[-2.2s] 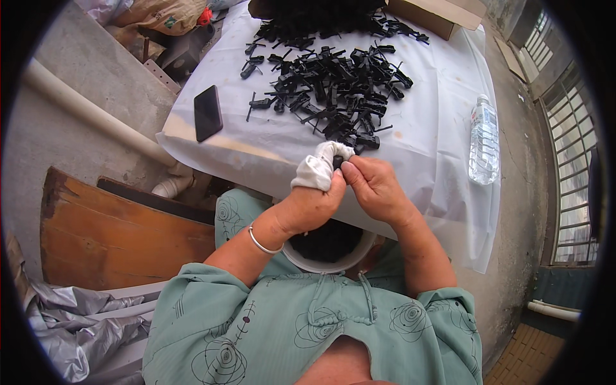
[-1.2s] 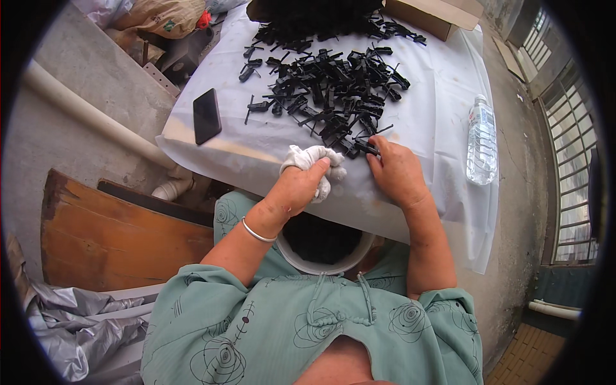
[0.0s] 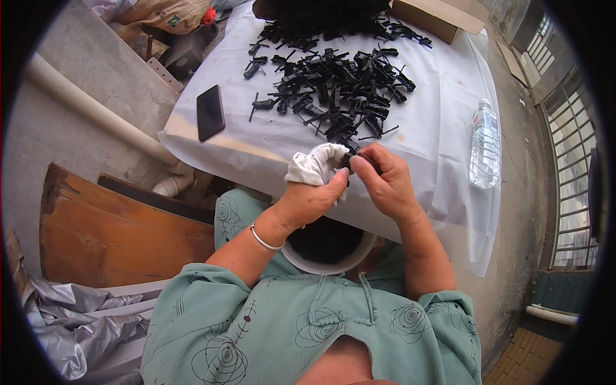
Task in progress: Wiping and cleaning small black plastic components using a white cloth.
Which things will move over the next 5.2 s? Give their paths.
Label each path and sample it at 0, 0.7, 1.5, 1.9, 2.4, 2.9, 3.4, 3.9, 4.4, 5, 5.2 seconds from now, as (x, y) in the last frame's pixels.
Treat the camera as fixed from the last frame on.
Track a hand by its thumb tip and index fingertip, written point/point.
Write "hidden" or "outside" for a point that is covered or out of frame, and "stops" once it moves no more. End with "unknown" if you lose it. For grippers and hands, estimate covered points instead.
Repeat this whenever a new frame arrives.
white cloth: (314, 165) (299, 149) (308, 175) (309, 133) (302, 136) (283, 129) (269, 131) (262, 129) (252, 134) (253, 146) (245, 161)
black plastic component: (346, 162) (318, 147) (327, 169) hidden hidden hidden hidden hidden hidden hidden hidden
black plastic component: (351, 146) (351, 146) (351, 146) (351, 146) (346, 134) (307, 161) stops
black plastic component: hidden hidden hidden hidden (330, 131) (309, 122) (292, 124) (281, 122) (272, 127) (263, 143) (269, 141)
left hand: (346, 173)/(347, 157) (327, 155)/(326, 135) (331, 181)/(334, 166) (334, 137)/(335, 120) (332, 139)/(330, 123) (314, 131)/(312, 115) (285, 124)/(283, 116) (278, 125)/(279, 114) (271, 127)/(272, 118) (257, 142)/(261, 130) (247, 145)/(248, 140)
right hand: (356, 157)/(360, 163) (348, 171)/(350, 168) (332, 173)/(338, 183) (362, 126)/(365, 130) (341, 156)/(345, 145) (340, 141)/(346, 134) (452, 181)/(455, 130) (494, 245)/(507, 201) (547, 309)/(567, 270) (512, 229)/(501, 196) unknown

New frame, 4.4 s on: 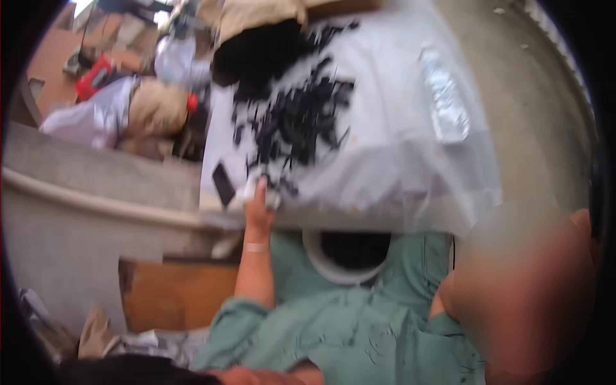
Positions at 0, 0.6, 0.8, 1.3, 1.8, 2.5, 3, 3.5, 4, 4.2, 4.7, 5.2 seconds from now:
white cloth: (250, 193) (254, 201) (255, 213) (260, 212) (261, 186) (255, 180) (256, 180) (263, 183) (259, 175) (258, 177) (259, 178) (281, 178)
black plastic component: (263, 180) (262, 195) (264, 192) (271, 184) (278, 174) (267, 169) (267, 169) (274, 173) (269, 165) (270, 166) (271, 167) (299, 169)
left hand: (261, 181)/(260, 173) (255, 197)/(258, 185) (251, 201)/(252, 197) (273, 206)/(273, 193) (272, 178)/(269, 168) (263, 171)/(262, 161) (265, 171)/(264, 160) (270, 176)/(269, 166) (267, 168)/(265, 159) (269, 168)/(266, 158) (268, 169)/(267, 158) (297, 175)/(298, 158)
right hand: (526, 315)/(558, 239) (448, 195)/(427, 158) (576, 200)/(517, 114) unknown

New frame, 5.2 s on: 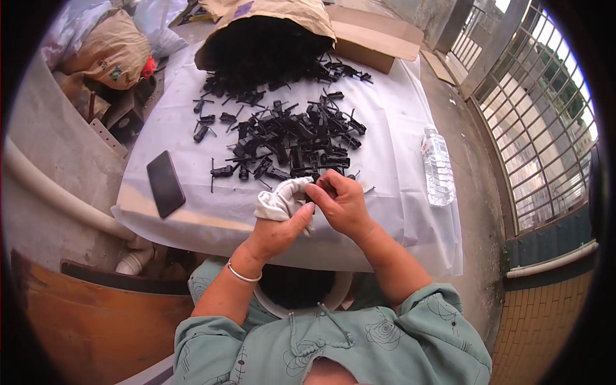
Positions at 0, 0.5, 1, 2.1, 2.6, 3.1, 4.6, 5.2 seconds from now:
white cloth: (280, 199) (279, 206) (281, 208) (287, 223) (288, 205) (286, 207) (286, 212) (277, 209)
black plastic component: (310, 195) (303, 199) (303, 200) (306, 217) hidden hidden hidden hidden
black plastic component: (343, 179) (343, 179) (343, 179) (343, 179) (318, 201) (317, 205) (303, 208) hidden
left hand: (308, 202)/(309, 183) (305, 206)/(303, 186) (309, 206)/(302, 182) (311, 228)/(315, 211) (316, 209)/(312, 187) (312, 212)/(313, 195) (305, 216)/(311, 199) (311, 213)/(310, 199)
right hand: (309, 188)/(318, 190) (307, 199)/(311, 210) (314, 198)/(314, 206) (313, 221)/(318, 226) (323, 201)/(332, 205) (311, 204)/(324, 206) (309, 211)/(316, 219) (352, 186)/(354, 183)

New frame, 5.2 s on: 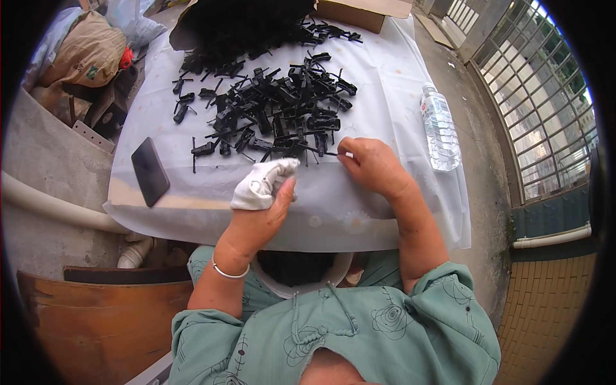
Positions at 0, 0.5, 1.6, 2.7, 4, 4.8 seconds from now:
white cloth: (262, 184) (270, 180) (266, 181) (236, 176) (260, 192) (259, 177)
black plastic component: (321, 144) (304, 179) (287, 177) hidden hidden hidden
black plastic component: hidden hidden (293, 145) (291, 153) (285, 179) (278, 175)
left hand: (299, 185)/(298, 170) (300, 182)/(305, 166) (290, 185)/(296, 163) (265, 174)/(267, 151) (290, 188)/(286, 164) (281, 178)/(283, 154)
right hand: (346, 153)/(347, 150) (304, 178)/(311, 175) (298, 188)/(301, 180) (295, 164)/(299, 147) (289, 177)/(294, 193) (301, 184)/(304, 177)

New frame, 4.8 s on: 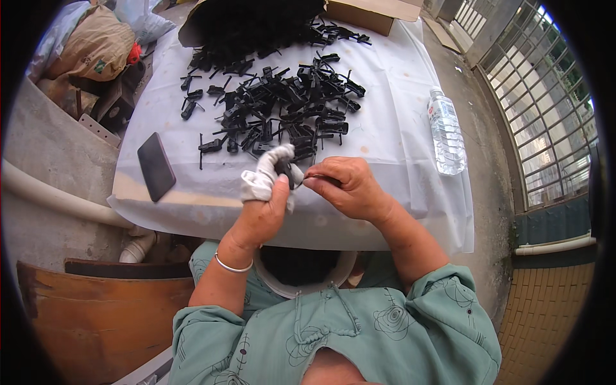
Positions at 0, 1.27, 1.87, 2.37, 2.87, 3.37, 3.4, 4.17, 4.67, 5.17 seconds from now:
white cloth: (266, 175) (263, 196) (250, 176) (256, 183) (276, 185) (272, 189) (271, 186) (280, 183) (275, 182) (273, 197)
black plastic component: (303, 152) (303, 152) (303, 152) (291, 160) (308, 184) (300, 178) (299, 178) (299, 179) (293, 179) (292, 191)
left hand: (287, 177)/(290, 153) (299, 206)/(298, 190) (283, 167)/(280, 158) (295, 175)/(279, 153) (308, 190)/(310, 165) (306, 188)/(298, 159) (308, 189)/(298, 158) (302, 187)/(307, 158) (302, 192)/(306, 170) (298, 200)/(299, 180)
right hand: (308, 183)/(310, 177) (321, 148)/(318, 140) (331, 164)/(331, 161) (307, 183)/(320, 188) (307, 173)/(327, 170) (306, 180)/(311, 188) (309, 180)/(312, 188) (309, 181)/(318, 180) (309, 179)/(313, 184) (302, 196)/(313, 204)

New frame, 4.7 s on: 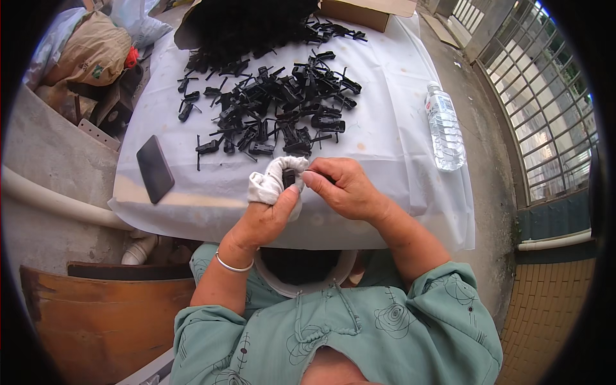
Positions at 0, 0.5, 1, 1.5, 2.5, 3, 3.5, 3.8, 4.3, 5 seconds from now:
white cloth: (271, 181) (269, 196) (255, 177) (265, 179) (248, 173) (270, 182) (266, 202) (257, 191) (266, 173) (263, 179)
black plastic component: (297, 148) (297, 148) (292, 150) (299, 170) (270, 163) (291, 178) (285, 193) hidden hidden hidden
black plastic component: hidden hidden hidden (297, 149) (297, 149) (297, 149) (297, 149) (298, 149) (303, 169) (295, 171)
left hand: (299, 191)/(302, 169) (294, 199)/(295, 178) (288, 169)/(280, 149) (298, 180)/(300, 161) (280, 171)/(273, 148) (295, 188)/(301, 164) (292, 205)/(294, 183) (292, 196)/(291, 181) (293, 176)/(295, 164) (299, 183)/(299, 160)
right hand: (305, 178)/(310, 182) (299, 195)/(310, 202) (319, 172)/(319, 167) (304, 169)/(314, 174) (306, 180)/(307, 179) (301, 179)/(311, 183) (294, 192)/(302, 199) (318, 149)/(315, 145) (309, 192)/(308, 189) (302, 172)/(312, 177)

